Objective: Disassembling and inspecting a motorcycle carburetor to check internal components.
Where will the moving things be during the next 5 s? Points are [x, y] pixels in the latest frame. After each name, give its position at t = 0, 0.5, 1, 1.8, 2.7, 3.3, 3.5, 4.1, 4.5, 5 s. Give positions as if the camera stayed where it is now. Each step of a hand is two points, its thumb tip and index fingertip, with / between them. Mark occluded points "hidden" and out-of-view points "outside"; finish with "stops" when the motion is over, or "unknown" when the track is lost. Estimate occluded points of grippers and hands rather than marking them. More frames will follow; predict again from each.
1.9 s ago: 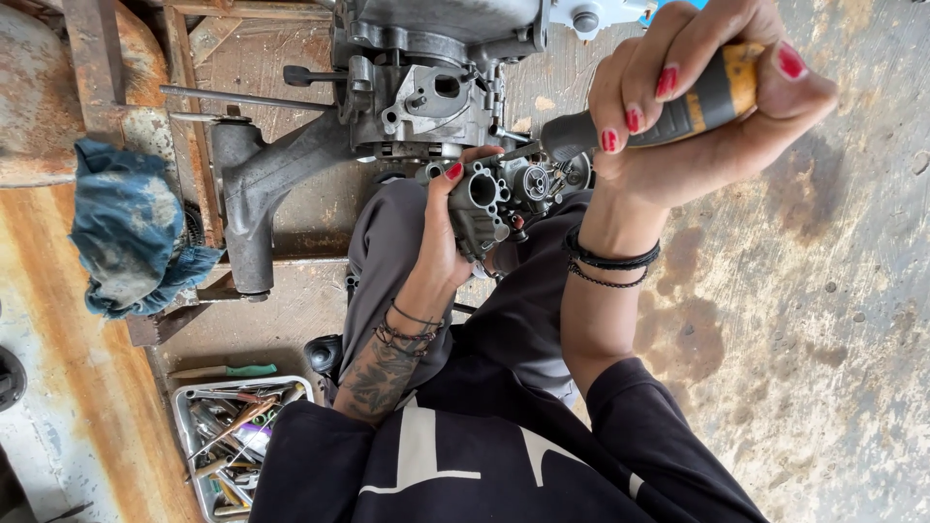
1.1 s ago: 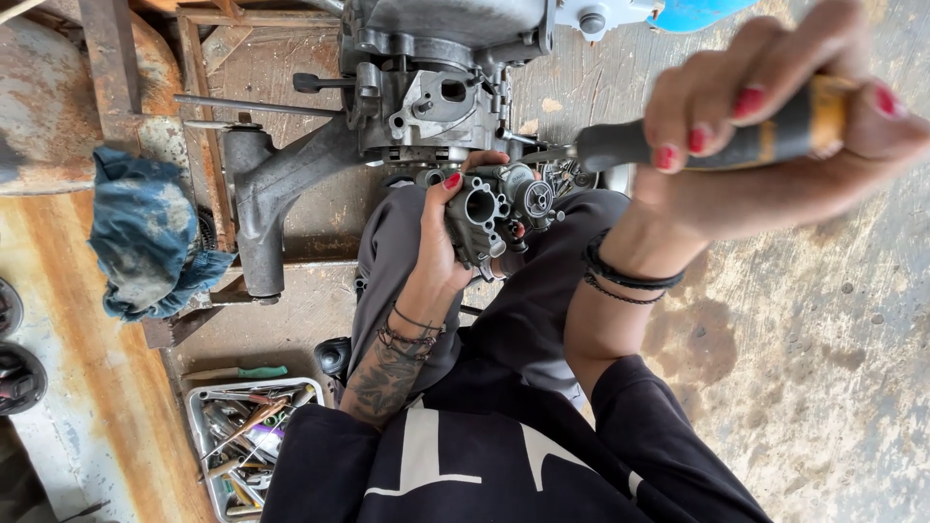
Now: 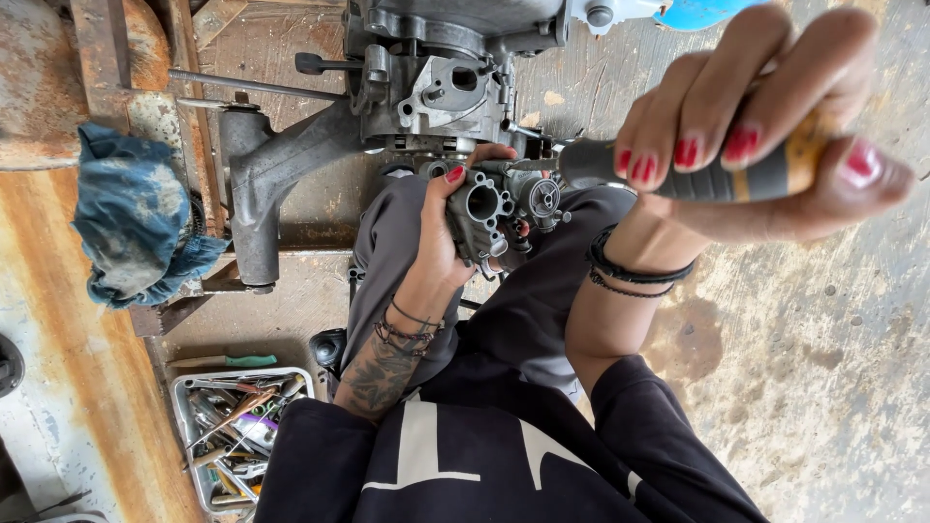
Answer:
grey metal carburetor: [498, 208] [501, 207] [503, 207] [484, 200] [470, 191] [492, 187] [491, 185] [483, 181] [487, 175] [486, 183]
screwdriver with black and orange handle: [683, 167] [683, 160] [675, 130] [758, 146] [601, 230] [589, 158] [581, 158] [561, 130] stops
left hand: [462, 172]/[511, 150] [469, 171]/[516, 154] [470, 172]/[512, 153] [433, 167]/[494, 139] [428, 150]/[490, 133] [439, 149]/[504, 125] [438, 146]/[505, 124] [442, 143]/[509, 126] [435, 136]/[499, 116] [440, 136]/[491, 126]
right hand: [847, 145]/[765, 128] [834, 148]/[750, 136] [865, 71]/[742, 97] [848, 138]/[829, 107] [671, 235]/[640, 228] [602, 155]/[611, 147] [578, 146]/[592, 141] [633, 167]/[633, 159] [592, 239]/[590, 231] [584, 234]/[584, 230]

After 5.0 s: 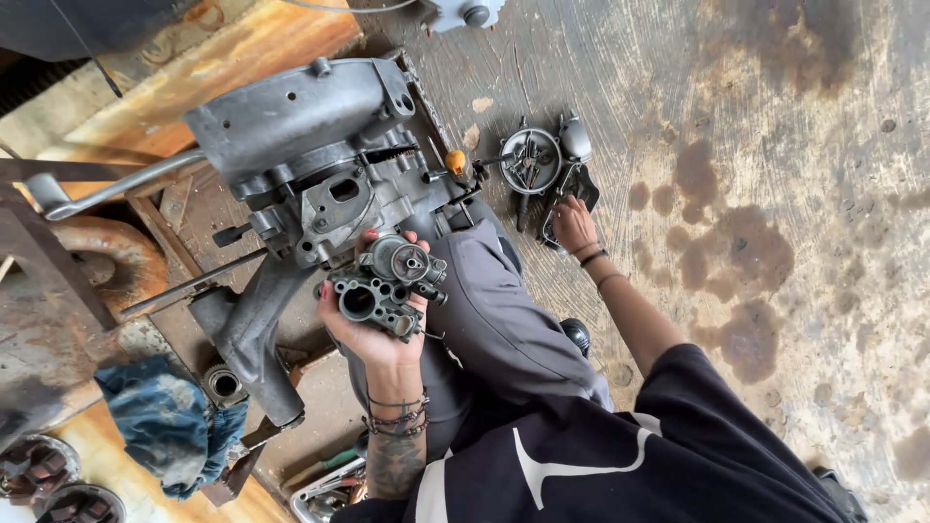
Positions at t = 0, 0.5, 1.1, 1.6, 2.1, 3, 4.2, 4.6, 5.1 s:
grey metal carburetor: [387, 285] [400, 299] [412, 295] [412, 308] stops
small silver wrench: [568, 182] outside outside outside outside outside outside outside outside
left hand: [322, 278]/[365, 235] [343, 286]/[385, 244] [351, 299]/[392, 247] [352, 316]/[394, 257] [355, 322]/[397, 257] [357, 334]/[400, 258] [357, 333]/[401, 257] [357, 331]/[403, 254] [363, 328]/[406, 255]
right hand: [554, 215]/[553, 211] [535, 424]/[517, 412] [512, 419]/[503, 407] [508, 336]/[493, 324] [491, 334]/[481, 329] [488, 341]/[483, 329] [502, 340]/[468, 332] [509, 334]/[492, 299] [518, 323]/[498, 293]

